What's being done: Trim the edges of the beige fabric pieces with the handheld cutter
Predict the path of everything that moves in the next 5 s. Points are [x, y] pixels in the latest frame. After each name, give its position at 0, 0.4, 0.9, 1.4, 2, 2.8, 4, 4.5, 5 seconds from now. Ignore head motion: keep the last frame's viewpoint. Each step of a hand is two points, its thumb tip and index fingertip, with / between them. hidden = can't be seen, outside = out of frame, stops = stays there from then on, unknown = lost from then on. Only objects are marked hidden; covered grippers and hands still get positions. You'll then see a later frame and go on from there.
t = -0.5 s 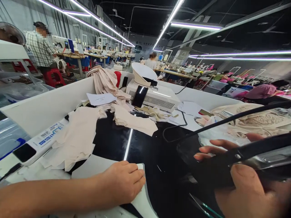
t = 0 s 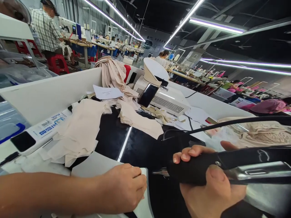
pale beige fabric piece: [106, 170] [104, 170] [104, 169] [99, 168] [98, 167] stops
black handheld electric cutter: [230, 168] [221, 164] [220, 164] [237, 165] [251, 167] [248, 166] [243, 163] [244, 162] [233, 160]
right hand: [204, 155]/[221, 141] [203, 156]/[216, 141] [202, 159]/[216, 142] [203, 160]/[213, 143] [200, 159]/[209, 143] [198, 157]/[208, 144] [196, 155]/[203, 144] [196, 155]/[203, 140] [187, 153]/[197, 140]

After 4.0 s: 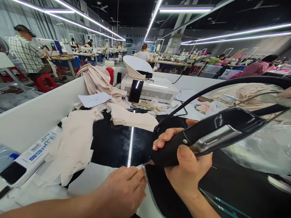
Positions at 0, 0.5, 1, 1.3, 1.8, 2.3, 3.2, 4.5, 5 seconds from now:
pale beige fabric piece: [98, 177] [98, 177] [98, 177] [97, 177] [102, 172] [105, 173] [104, 175] [109, 173] [105, 174]
black handheld electric cutter: [206, 137] [205, 136] [197, 136] [199, 134] [289, 180] outside outside outside outside
left hand: [147, 186]/[147, 176] [146, 187]/[146, 176] [147, 186]/[146, 175] [146, 185]/[145, 175] [152, 192]/[151, 183] [158, 216]/[154, 200] [158, 216]/[155, 201] [157, 215]/[154, 204] [154, 214]/[153, 204]
right hand: [177, 139]/[185, 126] [175, 140]/[183, 123] [169, 140]/[178, 124] [170, 137]/[181, 123] [230, 174]/[235, 147] [246, 201]/[244, 166] [234, 194]/[234, 164] [256, 215]/[256, 180] outside/[262, 177]

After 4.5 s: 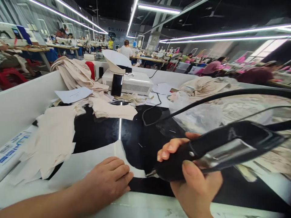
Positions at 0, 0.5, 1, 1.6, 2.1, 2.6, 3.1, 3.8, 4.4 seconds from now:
pale beige fabric piece: [93, 161] [90, 163] [89, 167] [90, 166] [90, 165] [90, 164] [90, 164] [93, 159] [120, 171]
black handheld electric cutter: [211, 151] [209, 154] [205, 145] [208, 147] [209, 153] [211, 154] [208, 153] [207, 145] [188, 133]
left hand: [134, 182]/[132, 176] [133, 183]/[132, 177] [137, 188]/[136, 180] [135, 187]/[133, 180] [134, 185]/[133, 178] [133, 186]/[132, 178] [132, 183]/[130, 177] [125, 168]/[127, 168] [119, 165]/[120, 172]
right hand: [181, 155]/[186, 136] [186, 154]/[189, 134] [174, 147]/[181, 129] [181, 145]/[186, 131] [182, 152]/[186, 135] [181, 152]/[185, 135] [179, 154]/[185, 136] [177, 145]/[186, 131] [169, 132]/[177, 123]

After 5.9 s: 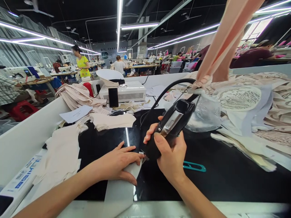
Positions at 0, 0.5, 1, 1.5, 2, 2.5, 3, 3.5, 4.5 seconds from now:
pale beige fabric piece: [120, 189] [120, 190] [120, 191] [120, 191] [120, 192] [120, 191] [120, 192] [120, 198] [119, 197]
black handheld electric cutter: [168, 127] [165, 131] [166, 134] [162, 136] [161, 139] [165, 135] [171, 134] [180, 135] [167, 132]
left hand: [138, 187]/[139, 170] [139, 188]/[140, 170] [138, 191]/[142, 168] [137, 194]/[143, 167] [136, 193]/[144, 164] [136, 193]/[142, 168] [134, 191]/[140, 166] [123, 176]/[127, 181] [136, 179]/[141, 169]
right hand: [150, 130]/[158, 125] [147, 134]/[155, 128] [147, 139]/[152, 132] [143, 141]/[149, 134] [142, 144]/[147, 136] [145, 140]/[151, 132] [148, 138]/[155, 130] [159, 140]/[166, 128] [146, 136]/[155, 130]

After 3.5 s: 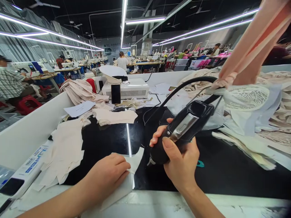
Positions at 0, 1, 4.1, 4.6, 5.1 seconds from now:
black handheld electric cutter: [181, 130] [168, 127] hidden hidden [182, 136]
left hand: [124, 168]/[127, 173] [136, 172]/[141, 163] unknown
right hand: [160, 134]/[168, 123] [148, 130]/[156, 126] unknown

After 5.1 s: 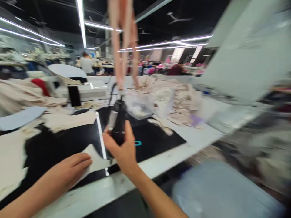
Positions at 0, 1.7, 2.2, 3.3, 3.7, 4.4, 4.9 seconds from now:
pale beige fabric piece: hidden [88, 176] [89, 175] [89, 176] [89, 177] [87, 178] [93, 168]
black handheld electric cutter: [117, 123] [123, 129] [102, 110] [104, 112] [104, 112] [109, 114] [114, 122]
right hand: [99, 133]/[110, 128] [114, 133]/[120, 121] [88, 115]/[97, 109] [90, 118]/[99, 111] [90, 119]/[98, 112] [93, 121]/[102, 114] [101, 127]/[109, 118]

